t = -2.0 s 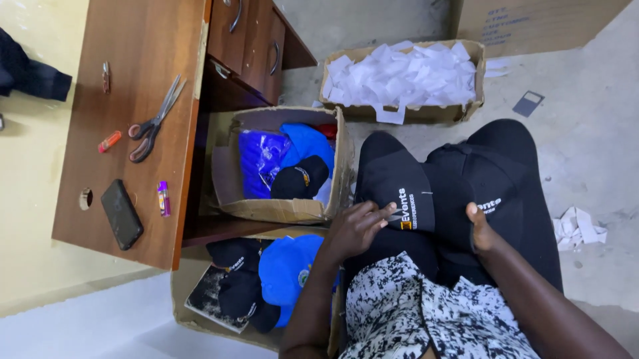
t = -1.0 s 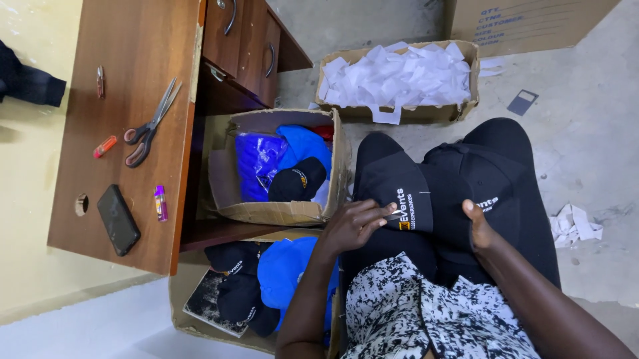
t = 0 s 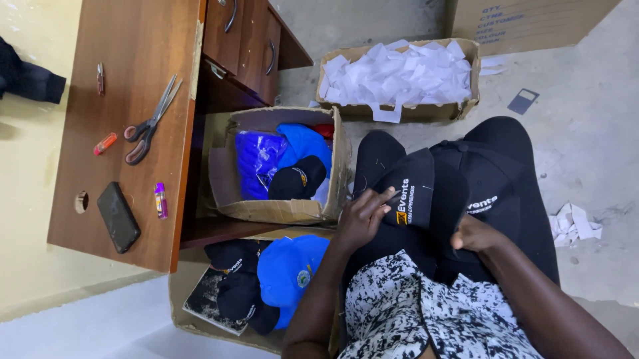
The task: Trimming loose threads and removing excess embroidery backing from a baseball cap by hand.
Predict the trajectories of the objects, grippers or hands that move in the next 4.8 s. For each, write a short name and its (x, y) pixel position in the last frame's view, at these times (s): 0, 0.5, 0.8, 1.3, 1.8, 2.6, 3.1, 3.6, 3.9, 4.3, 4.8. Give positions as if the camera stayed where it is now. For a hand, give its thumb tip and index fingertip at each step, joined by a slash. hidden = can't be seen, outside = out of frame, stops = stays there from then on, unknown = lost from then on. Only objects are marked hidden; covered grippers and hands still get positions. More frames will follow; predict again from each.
pink thread snips: (385, 203) (396, 218) (393, 217) (396, 217) (395, 218) (395, 218) (397, 217) (395, 217) (396, 216) (395, 219) (390, 219)
left hand: (389, 210)/(395, 194) (397, 225)/(394, 211) (395, 227)/(394, 213) (397, 226)/(395, 212) (397, 228)/(393, 212) (398, 227)/(395, 212) (402, 226)/(397, 211) (393, 223)/(397, 211) (392, 223)/(396, 211) (397, 225)/(394, 212) (393, 224)/(390, 210)
right hand: (459, 237)/(433, 210) (453, 198)/(428, 191) (460, 193)/(431, 190) (461, 189)/(432, 188) (463, 188)/(432, 188) (466, 183)/(430, 188) (463, 182)/(428, 187) (464, 183)/(428, 189) (466, 182)/(430, 190) (468, 190)/(436, 190) (468, 192)/(437, 190)

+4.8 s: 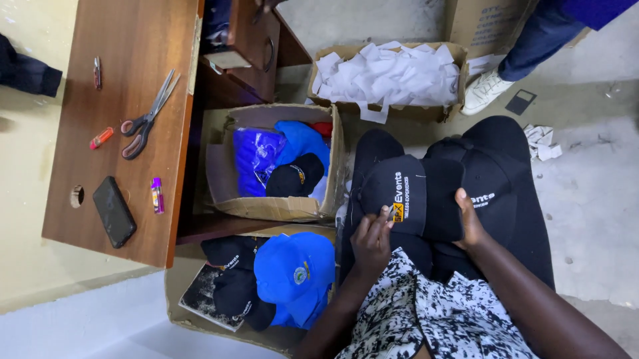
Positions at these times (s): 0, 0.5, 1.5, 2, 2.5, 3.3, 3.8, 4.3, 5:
right hand: (466, 190)/(435, 187) (462, 198)/(435, 190) (456, 202)/(429, 192) (450, 205)/(425, 191) (448, 206)/(423, 187) (448, 207)/(425, 188) (447, 205)/(426, 189) stops

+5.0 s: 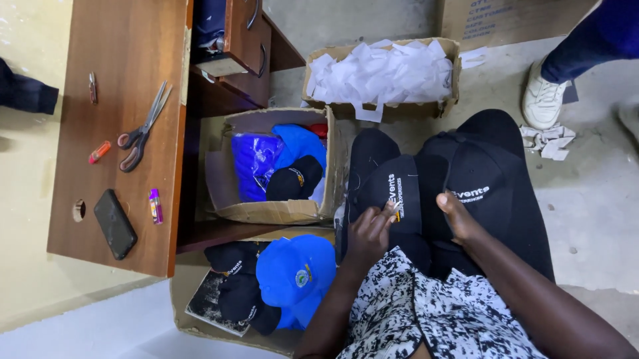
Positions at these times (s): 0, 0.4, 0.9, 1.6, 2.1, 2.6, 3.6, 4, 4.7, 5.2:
black Events baseball cap: (399, 194) (397, 195) (400, 197) (400, 207) (394, 202) (389, 202) (223, 304) (242, 308) stops
black Events baseball cap: (471, 178) (471, 178) (471, 178) (471, 178) (471, 178) (471, 178) (471, 178) (463, 183) (451, 217) (415, 192)
pink thread snips: (392, 209) (391, 212) (409, 235) hidden hidden (334, 202) (249, 237) (289, 228) (392, 207) (358, 211)
left hand: (391, 216)/(394, 206) (391, 214)/(395, 204) (406, 243)/(408, 225) (367, 212)/(365, 194) (367, 231)/(374, 223) (343, 200)/(347, 193) (249, 238)/(253, 240) (431, 172)/(439, 150) (411, 210)/(417, 188) (365, 194)/(365, 180)
right hand: (443, 200)/(425, 185) (450, 190)/(427, 186) (454, 178)/(423, 183) (454, 186)/(427, 186) (441, 259)/(420, 220) (443, 222)/(438, 221) (403, 215)/(398, 224) (411, 255)/(419, 259) (464, 183)/(474, 156) (478, 186)/(484, 144)

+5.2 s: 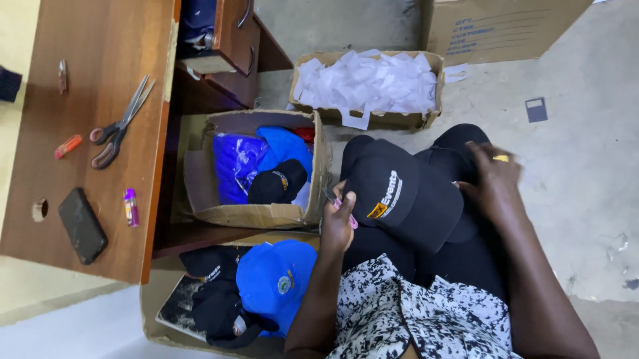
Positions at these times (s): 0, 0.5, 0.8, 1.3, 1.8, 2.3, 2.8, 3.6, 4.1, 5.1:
black Events baseball cap: (399, 194) (416, 175) (405, 179) (400, 190) stops
pink thread snips: (344, 211) (366, 198) (361, 193) (382, 206) (382, 208) (387, 208) (388, 206) (388, 205) (389, 204) (393, 202)
left hand: (352, 195)/(352, 181) (370, 182)/(367, 171) (358, 195)/(349, 170) (390, 207)/(383, 188) (388, 209)/(381, 194) (391, 211)/(386, 195) (391, 210)/(389, 194) (392, 211)/(391, 195) (391, 210)/(391, 195) (397, 208)/(393, 193)
right hand: (459, 190)/(466, 150) (473, 204)/(449, 199) (424, 232)/(421, 190) (433, 256)/(418, 218) (433, 256)/(416, 214) (434, 255)/(415, 212) (435, 255)/(418, 212) (435, 253)/(419, 211) (434, 252)/(419, 213) (435, 255)/(421, 218)

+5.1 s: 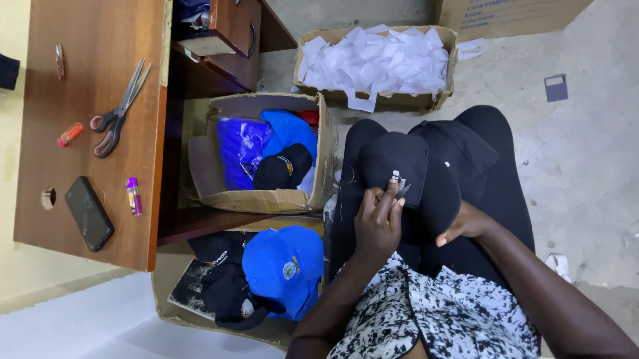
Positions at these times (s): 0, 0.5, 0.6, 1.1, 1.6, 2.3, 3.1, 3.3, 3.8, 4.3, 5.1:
pink thread snips: (399, 193) (398, 195) (398, 194) (397, 196) (395, 194) (396, 195) (396, 194) (379, 186) (387, 194) (387, 191) (370, 189)
left hand: (403, 200)/(399, 184) (401, 201)/(399, 184) (401, 201)/(399, 184) (400, 201)/(397, 186) (397, 201)/(394, 186) (399, 201)/(396, 186) (398, 199)/(394, 184) (386, 194)/(381, 178) (393, 196)/(388, 181) (392, 194)/(390, 182) (385, 197)/(390, 178)
right hand: (442, 246)/(429, 208) (441, 247)/(426, 202) (441, 247)/(425, 201) (441, 249)/(425, 207) (440, 247)/(423, 204) (438, 249)/(422, 207) (441, 250)/(425, 211) (441, 253)/(425, 219) (442, 259)/(429, 237) (445, 261)/(431, 240) (447, 256)/(433, 232)

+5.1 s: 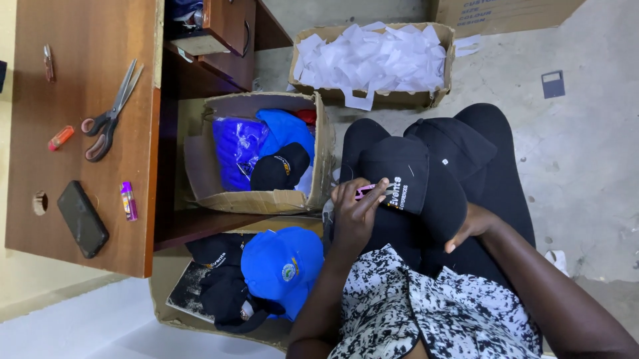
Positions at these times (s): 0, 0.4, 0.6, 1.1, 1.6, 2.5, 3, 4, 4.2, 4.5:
right hand: (447, 254)/(432, 231) (447, 252)/(431, 229) (448, 251)/(432, 227) (449, 249)/(432, 224) (449, 249)/(433, 223) (448, 246)/(431, 219) (449, 244)/(431, 216) (449, 241)/(430, 211) stops

